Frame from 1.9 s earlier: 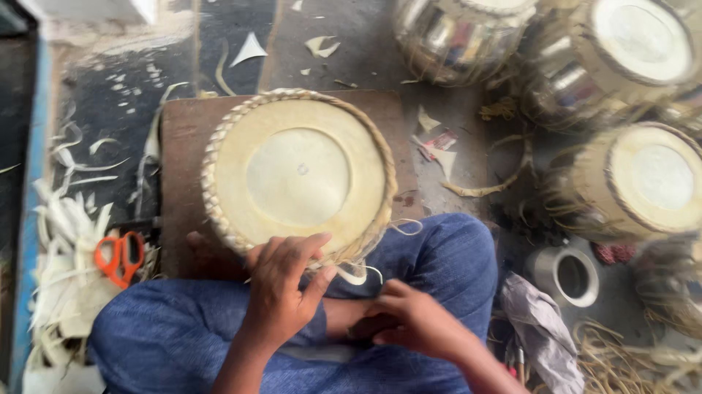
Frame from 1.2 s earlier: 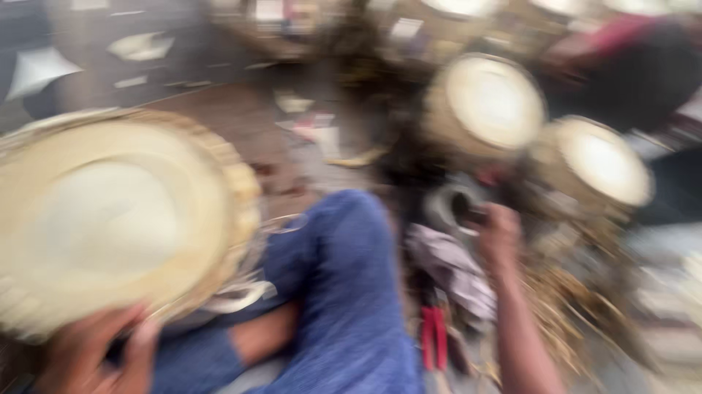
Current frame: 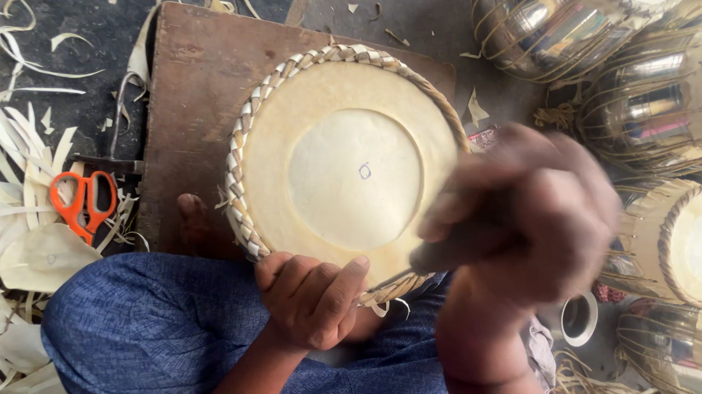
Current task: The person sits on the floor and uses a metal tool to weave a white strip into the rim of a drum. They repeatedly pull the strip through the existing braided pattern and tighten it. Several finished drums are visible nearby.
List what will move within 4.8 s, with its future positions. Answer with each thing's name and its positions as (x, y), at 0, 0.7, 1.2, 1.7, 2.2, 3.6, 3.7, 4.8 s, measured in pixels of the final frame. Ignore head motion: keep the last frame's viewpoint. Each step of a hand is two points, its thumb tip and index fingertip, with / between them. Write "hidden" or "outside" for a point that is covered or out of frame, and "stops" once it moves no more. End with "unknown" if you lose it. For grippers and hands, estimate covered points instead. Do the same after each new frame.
wooden-handled metal awl: (455, 250) (388, 244) (388, 222) stops
white hide lacing strip: (378, 308) (378, 308) (367, 284) (334, 288) (362, 322) (343, 321) (333, 319) (332, 330)
left hand: (356, 272)/(362, 257) (351, 276)/(355, 261) (354, 259)/(356, 244) (327, 327)/(344, 342) (350, 341)/(343, 337) (347, 291)/(353, 282) (346, 289)/(351, 277) (366, 293)/(357, 297)
right hand: (553, 179)/(475, 172) (413, 196)/(397, 181) (350, 317)/(355, 318) (350, 393)/(339, 386) (426, 341)/(422, 332) (352, 379)/(354, 371) outside/(347, 389) (384, 309)/(386, 299)

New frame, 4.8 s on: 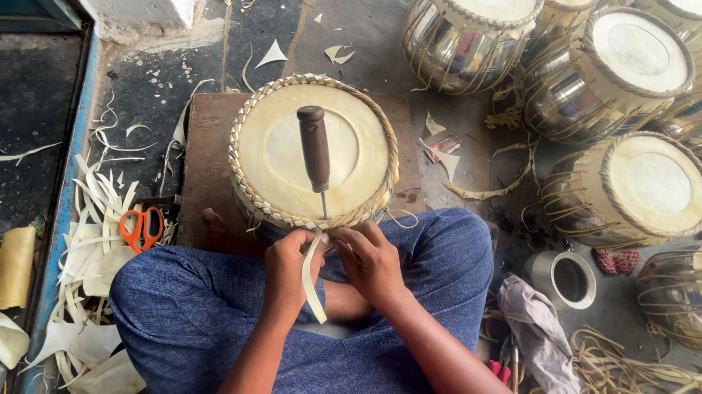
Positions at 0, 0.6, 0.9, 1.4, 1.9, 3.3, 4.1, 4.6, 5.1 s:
wooden-handled metal awl: (316, 158) (316, 158) (316, 158) (325, 135) (401, 220) (353, 278) (353, 278) (360, 282) (585, 231)
white hide lacing strip: (309, 278) (306, 279) (316, 270) (323, 261) (334, 249) (348, 208) (371, 262) (339, 248) (339, 248)
left hand: (325, 235)/(323, 245) (324, 245)/(322, 245) (322, 243)/(300, 240) (330, 238)/(337, 218) (324, 226)/(334, 204) (316, 225)/(312, 215) (281, 179)/(297, 161) (131, 274)/(106, 267) (294, 257)/(307, 240)
right hand: (339, 243)/(336, 229) (349, 239)/(352, 232) (349, 192)/(365, 163) (317, 108)/(327, 65) (396, 246)/(398, 202) (324, 212)/(324, 197) (326, 211)/(335, 202) (372, 282)/(363, 273) (550, 247)/(576, 229)

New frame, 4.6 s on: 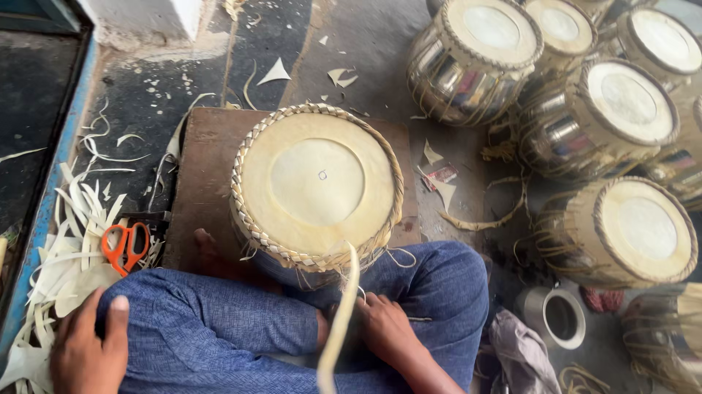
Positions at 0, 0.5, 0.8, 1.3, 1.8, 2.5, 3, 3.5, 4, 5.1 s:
wooden-handled metal awl: (356, 317) (580, 283) (597, 323) (622, 292) (423, 188) (314, 207) (331, 198) (318, 195) stops
white hide lacing strip: (342, 312) (342, 312) (342, 312) (342, 312) (342, 312) (342, 312) (342, 312) (371, 205) (364, 199) (368, 206)
left hand: (123, 300)/(98, 292) (294, 293)/(309, 277) (337, 273)/(341, 235) (306, 173)/(265, 130) (330, 291)/(334, 268) (328, 287)/(319, 281) (334, 281)/(324, 271) (320, 279)/(316, 267) (325, 293)/(306, 285) (328, 291)/(329, 294)
right hand: (368, 318)/(360, 308) (547, 296)/(571, 279) (573, 320)/(593, 315) (617, 291)/(623, 276) (452, 167)/(454, 153) (303, 179)/(286, 186) (327, 183)/(339, 150) (333, 314)/(337, 310) (326, 328)/(323, 329) (362, 281)/(366, 270)

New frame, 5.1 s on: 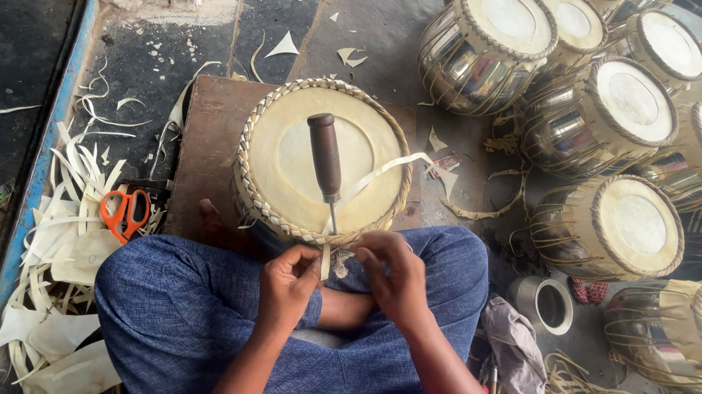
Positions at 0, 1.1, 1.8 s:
right hand: (361, 251)/(365, 241) (350, 265)/(352, 254) (345, 259)/(349, 246)

